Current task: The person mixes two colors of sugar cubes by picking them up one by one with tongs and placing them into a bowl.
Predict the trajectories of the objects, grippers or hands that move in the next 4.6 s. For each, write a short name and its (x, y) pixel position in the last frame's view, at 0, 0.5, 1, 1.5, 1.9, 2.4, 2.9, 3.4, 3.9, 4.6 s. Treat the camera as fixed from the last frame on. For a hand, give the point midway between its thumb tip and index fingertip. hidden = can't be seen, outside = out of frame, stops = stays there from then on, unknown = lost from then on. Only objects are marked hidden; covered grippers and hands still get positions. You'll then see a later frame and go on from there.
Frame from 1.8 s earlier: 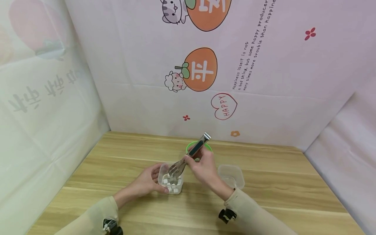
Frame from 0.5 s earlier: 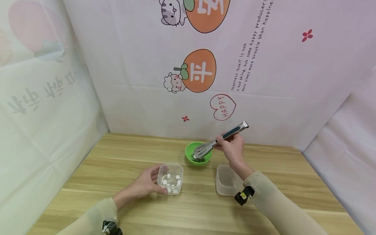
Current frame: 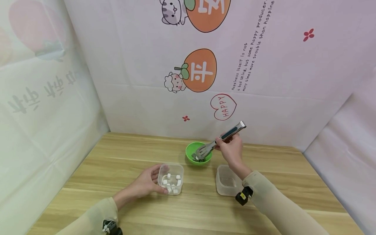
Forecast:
metal tongs with dark grip: (219, 141) (216, 140) (193, 152) (183, 159) (179, 163) (179, 162) (182, 160) (194, 150) (216, 140) (226, 138)
white sugar cube: (169, 175) (169, 175) (169, 175) hidden hidden hidden (169, 177) (172, 170) (190, 157) (202, 154)
right hand: (223, 137) (217, 138) (193, 152) (183, 160) (179, 163) (179, 162) (181, 160) (195, 148) (218, 137) (228, 136)

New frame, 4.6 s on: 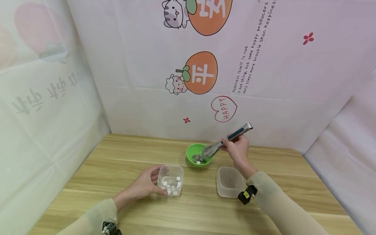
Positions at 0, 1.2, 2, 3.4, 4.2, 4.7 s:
metal tongs with dark grip: (226, 140) (191, 153) (179, 162) (180, 161) (183, 161) (192, 153)
white sugar cube: (165, 183) (165, 183) hidden hidden (168, 179) (170, 173)
right hand: (229, 138) (191, 153) (179, 162) (179, 162) (182, 161) (193, 152)

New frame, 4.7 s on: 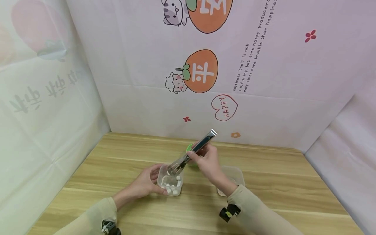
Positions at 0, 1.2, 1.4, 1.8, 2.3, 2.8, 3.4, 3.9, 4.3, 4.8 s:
metal tongs with dark grip: (192, 152) (222, 142) (221, 142) (221, 142) (209, 143) (187, 157) (179, 165) (178, 166) (178, 166) (180, 163)
white sugar cube: (170, 172) (196, 159) (195, 160) (195, 161) (195, 161) hidden hidden hidden hidden hidden
right hand: (193, 151) (224, 139) (223, 140) (223, 140) (210, 143) (186, 158) (179, 168) (177, 169) (178, 168) (179, 164)

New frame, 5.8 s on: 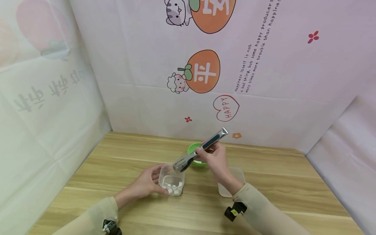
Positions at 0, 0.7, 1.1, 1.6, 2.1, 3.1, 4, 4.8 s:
metal tongs with dark grip: (200, 150) (221, 142) (227, 142) (228, 142) (217, 143) (186, 158) (181, 161) (184, 161)
white sugar cube: (176, 170) (195, 158) (200, 159) (201, 160) hidden hidden hidden hidden
right hand: (202, 148) (223, 139) (229, 139) (229, 139) (217, 143) (185, 160) (180, 163) (183, 162)

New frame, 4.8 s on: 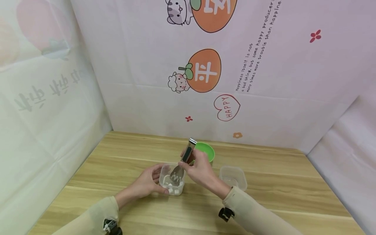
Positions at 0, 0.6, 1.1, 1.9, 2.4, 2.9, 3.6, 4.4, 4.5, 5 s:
metal tongs with dark grip: (184, 161) (183, 161) (189, 153) (217, 142) (222, 140) (223, 141) (207, 147) (185, 162) (185, 162) (187, 160)
white sugar cube: hidden (174, 182) (173, 175) (190, 160) (197, 158) (198, 158) hidden hidden hidden hidden
right hand: (184, 161) (183, 161) (189, 153) (218, 139) (225, 137) (226, 139) (208, 146) (186, 162) stops

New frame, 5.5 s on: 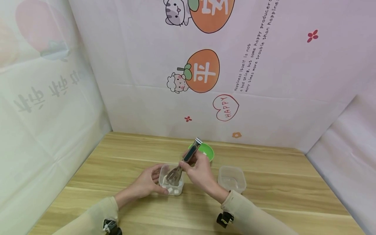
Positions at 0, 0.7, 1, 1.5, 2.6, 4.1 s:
metal tongs with dark grip: (184, 161) (184, 161) (184, 160) (184, 161) (217, 140) (214, 144)
white sugar cube: hidden hidden hidden (173, 183) (189, 159) hidden
right hand: (185, 161) (184, 161) (184, 160) (184, 161) (218, 138) (213, 144)

